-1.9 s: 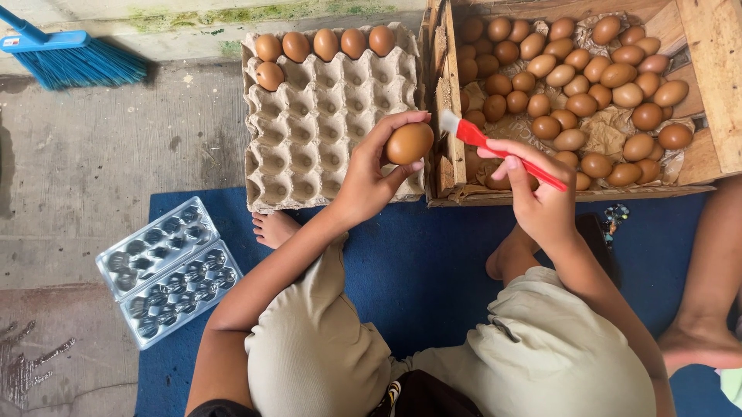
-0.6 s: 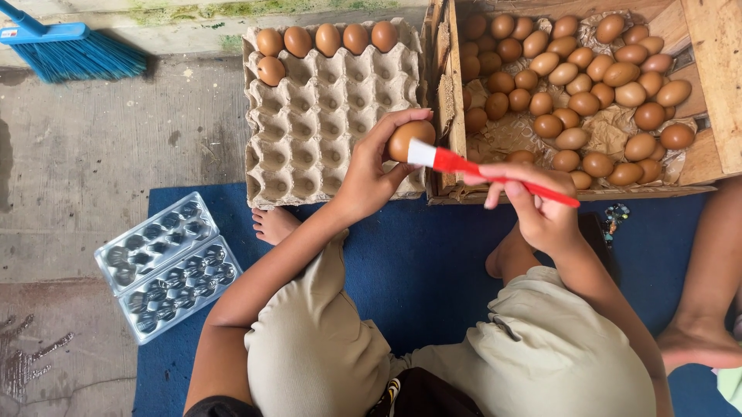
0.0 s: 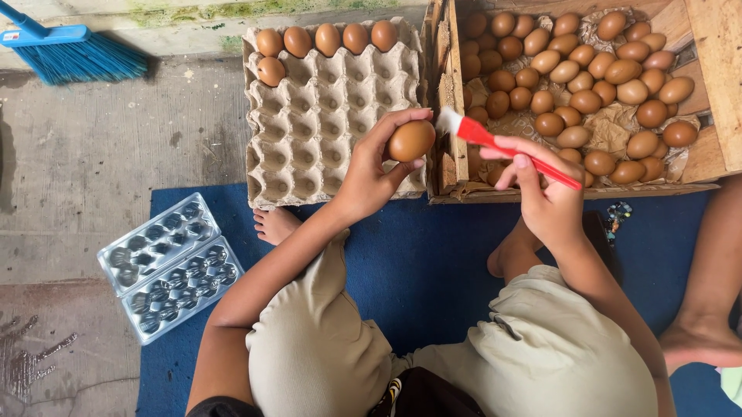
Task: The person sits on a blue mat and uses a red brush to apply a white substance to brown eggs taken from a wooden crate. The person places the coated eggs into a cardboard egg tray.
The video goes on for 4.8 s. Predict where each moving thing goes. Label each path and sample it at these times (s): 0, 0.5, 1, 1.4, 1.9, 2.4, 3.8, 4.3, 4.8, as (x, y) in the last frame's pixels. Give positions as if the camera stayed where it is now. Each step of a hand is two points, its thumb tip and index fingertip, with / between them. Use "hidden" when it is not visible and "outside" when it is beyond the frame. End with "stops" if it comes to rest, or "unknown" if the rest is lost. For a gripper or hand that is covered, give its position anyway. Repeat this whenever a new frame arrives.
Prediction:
red brush with white bristles: (510, 152) (513, 153) (509, 154) (505, 160) (505, 163) (510, 158) (505, 176) (503, 172) (498, 180)
right hand: (516, 158)/(492, 145) (519, 154)/(496, 146) (515, 157)/(493, 147) (512, 163)/(487, 152) (515, 169)/(488, 157) (519, 163)/(493, 153) (523, 182)/(490, 176) (522, 177)/(492, 169) (513, 186)/(485, 180)

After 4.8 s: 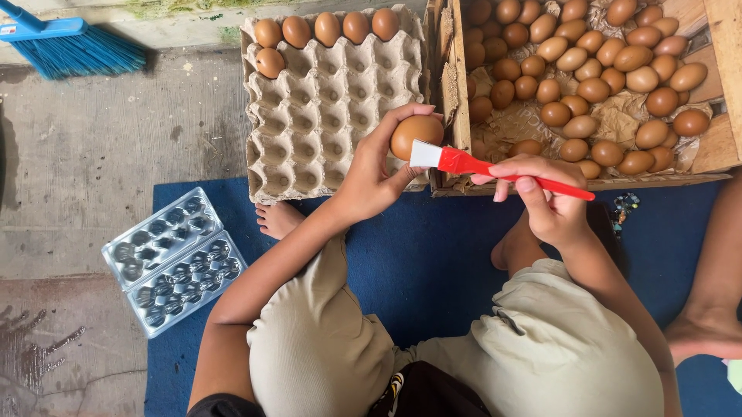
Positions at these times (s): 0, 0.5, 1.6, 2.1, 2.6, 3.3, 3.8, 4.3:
red brush with white bristles: (502, 173) (522, 153) (507, 172) (517, 171) (500, 180) (515, 170) (522, 166) (525, 163)
left hand: (428, 160)/(426, 107) (428, 159)/(428, 109) (431, 161)/(429, 108) (429, 157)/(426, 106) (436, 170)/(435, 118) stops
right hand: (517, 178)/(488, 172) (534, 161)/(505, 154) (521, 181)/(493, 179) (533, 176)/(503, 173) (521, 185)/(486, 184) (536, 174)/(502, 174) (536, 166)/(505, 169) (538, 161)/(506, 164)

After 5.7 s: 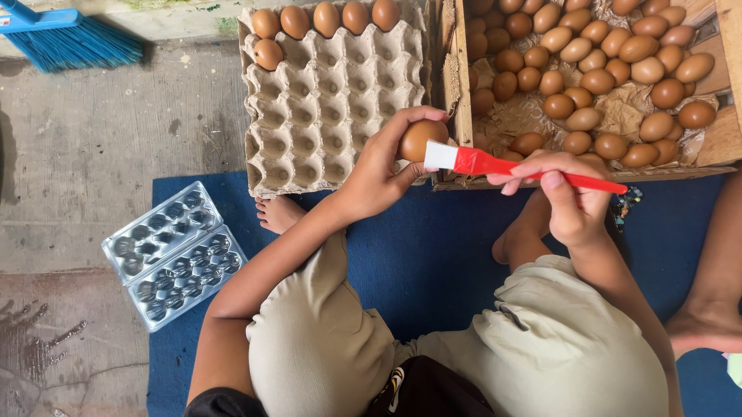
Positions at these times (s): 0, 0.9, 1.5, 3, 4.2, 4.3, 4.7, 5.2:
red brush with white bristles: (524, 170) (530, 162) (527, 169) (524, 165) (516, 156) (522, 146) (517, 168) (524, 169)
brown egg: (423, 140) (420, 141) (419, 141) (417, 135) (417, 133) (415, 125) (413, 131) (430, 133)
left hand: (439, 165)/(441, 119) (439, 165)/(437, 117) (436, 163)/(437, 116) (434, 156)/(436, 111) (432, 152)/(428, 94) (424, 144)/(418, 89) (424, 151)/(419, 89) (430, 163)/(433, 94)
right hand: (544, 169)/(512, 170) (549, 162)/(516, 162) (550, 166)/(518, 170) (539, 169)/(505, 164) (530, 159)/(500, 159) (533, 151)/(507, 151) (535, 170)/(502, 170) (549, 169)/(519, 168)

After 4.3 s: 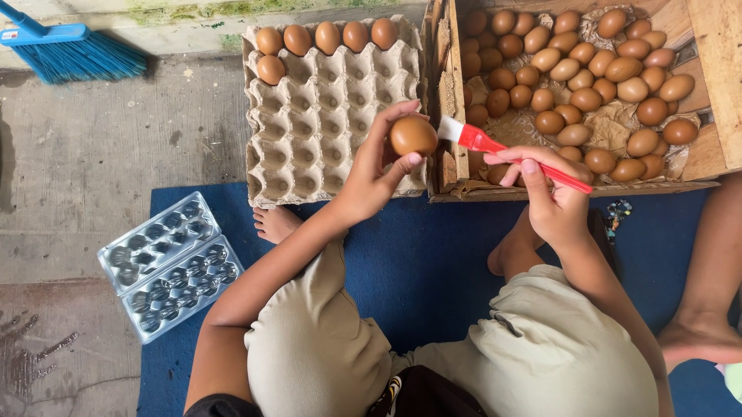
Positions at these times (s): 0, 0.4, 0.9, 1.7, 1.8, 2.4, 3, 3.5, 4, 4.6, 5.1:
red brush with white bristles: (515, 158) (510, 178) (516, 179) (510, 180) (508, 185) (524, 153) (531, 164) (521, 171) (533, 176) (528, 191) (527, 193)
brown egg: (413, 137) (411, 142) (427, 144) (424, 137) (424, 139) (429, 145) (421, 150) (417, 150) (431, 149) (435, 153) (426, 144)
left hand: (421, 155)/(416, 103) (421, 161)/(416, 103) (427, 173)/(430, 108) (422, 160)/(429, 111) (416, 162)/(429, 112) (435, 170)/(435, 120) (428, 168)/(435, 127) (420, 161)/(431, 130) (426, 169)/(433, 112) (443, 184)/(446, 127) (430, 168)/(434, 117)
right hand: (525, 162)/(500, 162) (526, 179)/(496, 180) (540, 179)/(512, 178) (527, 183)/(501, 180) (525, 185)/(500, 184) (529, 158)/(503, 154) (544, 166)/(518, 167) (531, 175)/(504, 176) (551, 181)/(520, 182) (543, 192)/(511, 199) (546, 192)/(511, 200)

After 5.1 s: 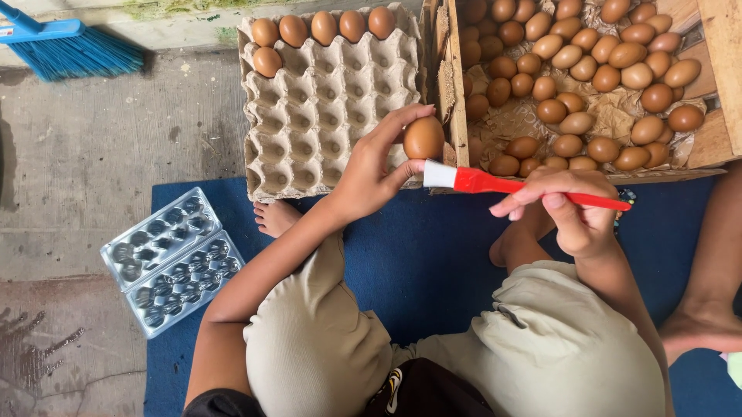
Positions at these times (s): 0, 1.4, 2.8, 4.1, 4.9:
red brush with white bristles: (526, 189) (528, 176) (508, 176) (519, 171) (515, 163)
right hand: (546, 188)/(511, 196) (548, 180)/(511, 185) (523, 179)/(496, 186) (531, 172)/(509, 190) (521, 168)/(501, 180)

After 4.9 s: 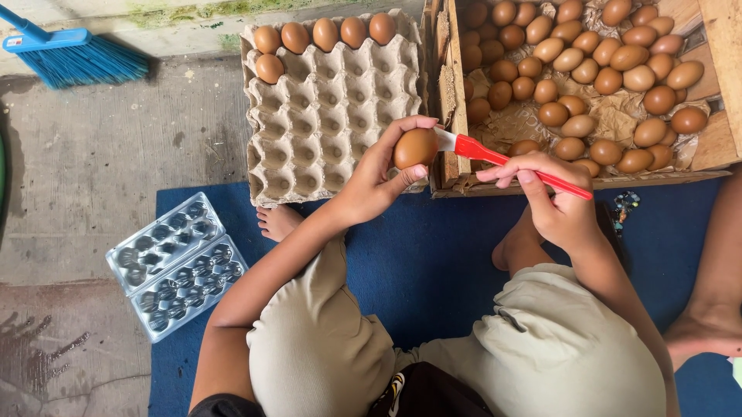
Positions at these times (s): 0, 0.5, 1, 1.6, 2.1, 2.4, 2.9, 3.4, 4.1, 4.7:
red brush with white bristles: (514, 164) (514, 174) (512, 185) (515, 162) (519, 152) (513, 165) (518, 153) (520, 163) (528, 184) (518, 177)
brown egg: (415, 148) (414, 150) (415, 151) (416, 151) (417, 151) (417, 150) (418, 149) (429, 157) (422, 148) (298, 67)
left hand: (426, 166)/(430, 120) (427, 168)/(431, 120) (431, 170)/(436, 121) (431, 171)/(435, 121) (422, 166)/(430, 127) (411, 151)/(430, 121) (418, 159)/(420, 121) (425, 165)/(435, 125) (420, 159)/(424, 125) (309, 89)/(291, 46)
right hand: (519, 170)/(500, 181) (521, 175)/(499, 188) (522, 188)/(498, 199) (521, 169)/(496, 177) (529, 160)/(505, 165) (523, 169)/(498, 175) (521, 162)/(500, 160) (532, 163)/(504, 160) (548, 184)/(515, 189) (534, 180)/(506, 182)

